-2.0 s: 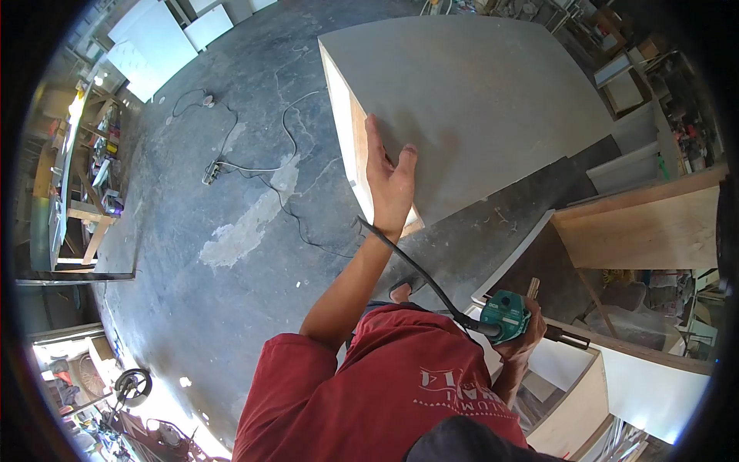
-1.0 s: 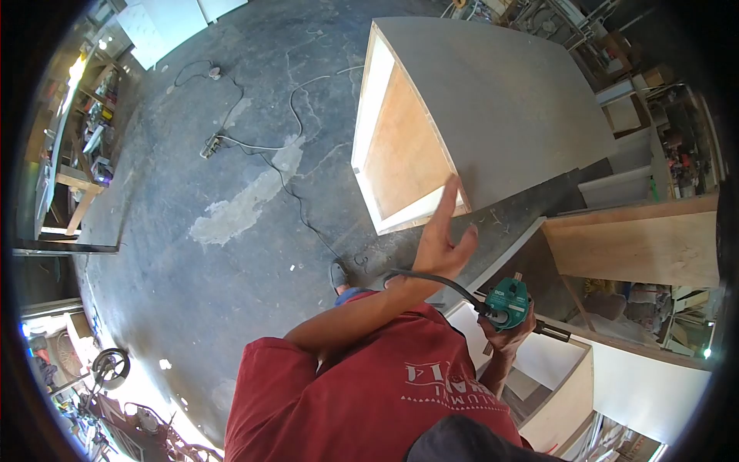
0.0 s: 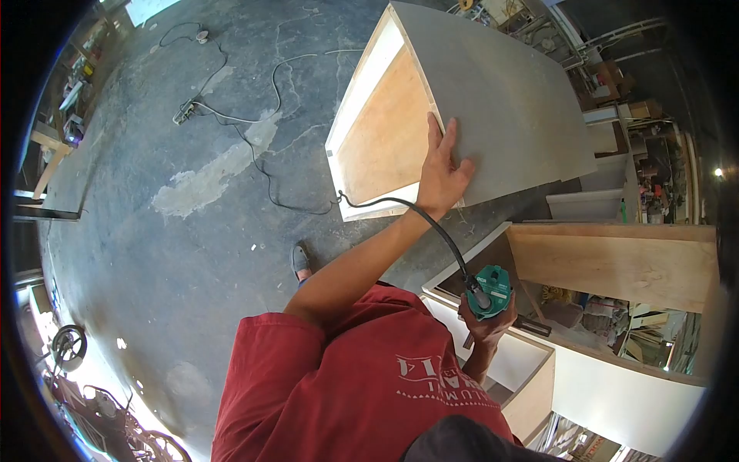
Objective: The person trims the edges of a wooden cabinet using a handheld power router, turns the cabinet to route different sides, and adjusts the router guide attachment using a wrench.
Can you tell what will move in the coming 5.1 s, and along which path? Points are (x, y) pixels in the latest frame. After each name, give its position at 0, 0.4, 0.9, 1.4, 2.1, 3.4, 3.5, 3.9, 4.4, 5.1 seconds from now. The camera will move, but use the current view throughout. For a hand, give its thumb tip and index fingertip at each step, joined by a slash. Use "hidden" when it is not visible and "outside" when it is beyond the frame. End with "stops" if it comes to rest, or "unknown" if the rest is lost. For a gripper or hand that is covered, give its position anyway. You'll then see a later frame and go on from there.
green handheld router with edge guide: (490, 292) (486, 291) (526, 289) (572, 278) (567, 250) (630, 223) (631, 215) (628, 205) (596, 207) (582, 195)
left hand: (465, 164)/(445, 116) (466, 147)/(436, 104) (483, 235)/(511, 196) (481, 267)/(504, 216) (526, 238)/(569, 208) (533, 97)/(547, 99) (517, 99)/(531, 102) (503, 105)/(516, 108) stops
right hand: (461, 298)/(496, 280) (466, 294)/(498, 276) (494, 287)/(521, 275) (593, 275)/(585, 268) (599, 247)/(580, 237) (650, 213)/(632, 210) (653, 204)/(634, 205) (650, 190)/(632, 197) (620, 198)/(608, 204) (591, 179)/(588, 191)

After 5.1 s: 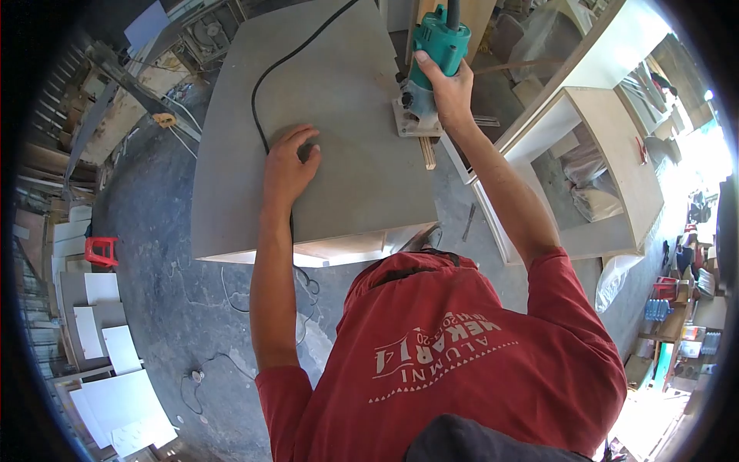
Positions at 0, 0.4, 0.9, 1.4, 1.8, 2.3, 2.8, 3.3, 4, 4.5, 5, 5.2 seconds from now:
green handheld router with edge guide: (432, 67) (434, 71) (430, 65) (432, 62) (445, 71) (440, 68) (428, 61) (422, 60) (418, 54) (425, 58) (421, 61) (417, 64)
left hand: (315, 147)/(314, 131) (336, 148)/(327, 122) (405, 136)/(392, 111) (409, 134)/(393, 112) (411, 133)/(394, 110) (399, 126)/(392, 95) (392, 122)/(390, 96) (397, 123)/(392, 97) (396, 120)/(387, 101) (390, 110)/(376, 89) (397, 108)/(386, 87) (402, 109)/(389, 94)
right hand: (417, 54)/(424, 51) (416, 60)/(427, 54) (409, 63)/(425, 54) (415, 76)/(427, 56) (473, 78)/(472, 65) (422, 67)/(428, 62) (417, 61)/(424, 53) (409, 55)/(419, 49) (402, 65)/(421, 52) (422, 67)/(414, 44) (427, 72)/(419, 48) (435, 66)/(423, 47)

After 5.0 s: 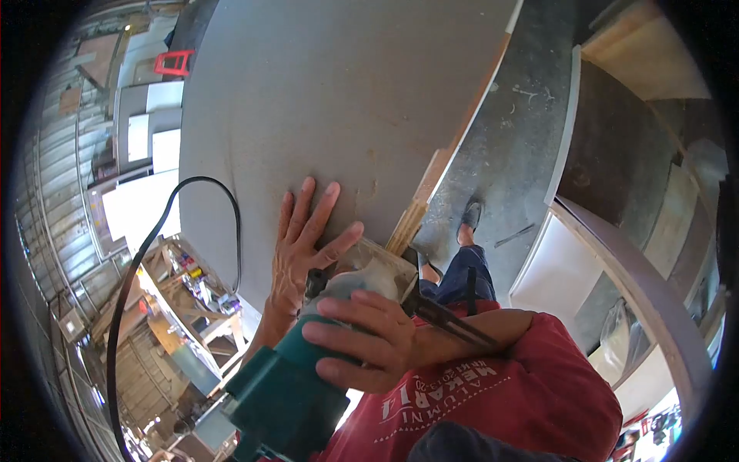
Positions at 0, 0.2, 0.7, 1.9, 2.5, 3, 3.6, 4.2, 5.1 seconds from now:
green handheld router with edge guide: (314, 358) (314, 348) (317, 361) (300, 387) (303, 399) (303, 397) (308, 391) (305, 373) (367, 192)
left hand: (357, 260)/(362, 221) (362, 267)/(368, 225) (360, 264)/(370, 228) (333, 308)/(329, 287) (330, 323)/(325, 303) (329, 320)/(323, 301) (327, 321)/(323, 309) (322, 325)/(314, 303) (320, 310)/(303, 283)
right hand: (318, 365)/(308, 360) (320, 380)/(309, 372) (319, 365)/(312, 358) (285, 376)/(288, 369) (285, 387)/(291, 382) (280, 386)/(293, 379) (276, 378)/(304, 375) (276, 366)/(322, 373) (298, 223)/(426, 175)

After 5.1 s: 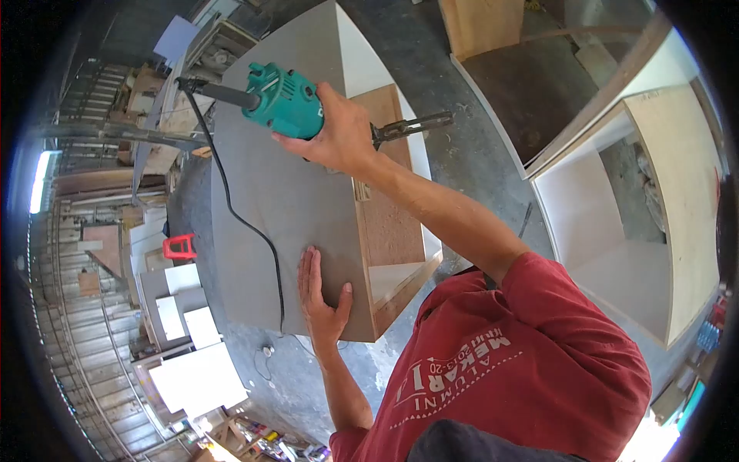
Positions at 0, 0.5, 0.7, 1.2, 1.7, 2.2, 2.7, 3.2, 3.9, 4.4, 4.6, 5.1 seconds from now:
green handheld router with edge guide: (296, 113) (300, 91) (300, 89) (368, 313) (399, 403) (447, 416) (491, 446) outside (380, 450) (362, 453) (356, 454) (365, 449)
left hand: (344, 284)/(316, 251) (336, 281)/(308, 253) (336, 283)/(308, 258) (335, 320)/(335, 296) (374, 427)/(417, 391) (450, 448)/(423, 405) (433, 457)/(420, 433) (443, 461)/(450, 452) (376, 450)/(381, 436) (353, 453)/(352, 435) (348, 446)/(348, 428) (352, 449)/(356, 429)
right hand: (280, 140)/(310, 100) (280, 122)/(308, 81) (284, 127)/(306, 81) (366, 298)/(351, 277) (424, 403)/(392, 416) (443, 431)/(433, 392) (489, 460)/(483, 424) outside/(440, 449) (366, 459)/(380, 432) outside outside outside/(375, 461)

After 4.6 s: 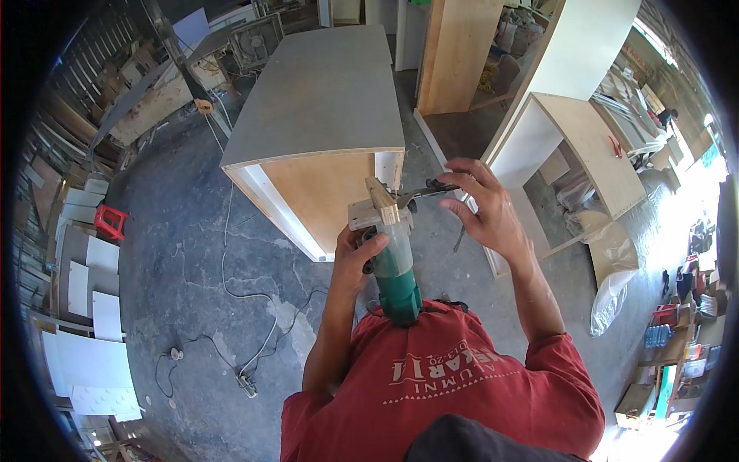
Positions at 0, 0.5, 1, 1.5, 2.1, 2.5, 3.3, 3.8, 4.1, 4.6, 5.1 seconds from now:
green handheld router with edge guide: (393, 261) (397, 270) (412, 276) (421, 285) (412, 287) (402, 285) (401, 289) (400, 289) (399, 289) (398, 286) (398, 281)
left hand: (384, 239)/(383, 213) (387, 249)/(390, 223) (417, 257)/(413, 227) (433, 271)/(433, 254) (420, 271)/(421, 253) (400, 265)/(405, 250) (395, 258)/(405, 248) (394, 256)/(404, 247) (394, 255)/(404, 246) (393, 254)/(403, 244) (391, 248)/(401, 240)
right hand: (442, 205)/(445, 180) (463, 129)/(462, 131) (477, 205)/(468, 202) (492, 221)/(496, 221) (493, 224)/(484, 218) (467, 234)/(471, 229) (467, 235)/(481, 237) (464, 236)/(484, 238) (463, 236)/(485, 239) (456, 220)/(462, 226) (455, 212)/(470, 225)

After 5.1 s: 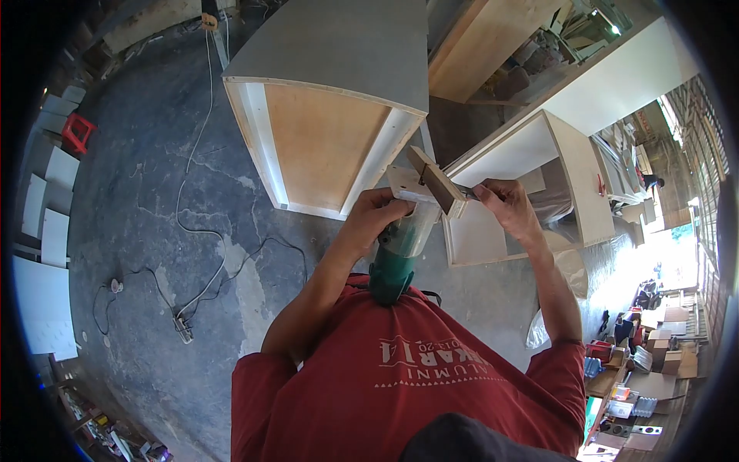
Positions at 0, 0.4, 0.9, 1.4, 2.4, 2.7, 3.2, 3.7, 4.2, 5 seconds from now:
right hand: (476, 188)/(483, 205) (480, 180)/(476, 189) (474, 191)/(475, 193) (475, 193)/(473, 189) (473, 192)/(478, 194) (473, 190)/(475, 191) (478, 178)/(467, 167) (484, 189)/(471, 175) (476, 187)/(482, 186) (473, 196)/(477, 197)

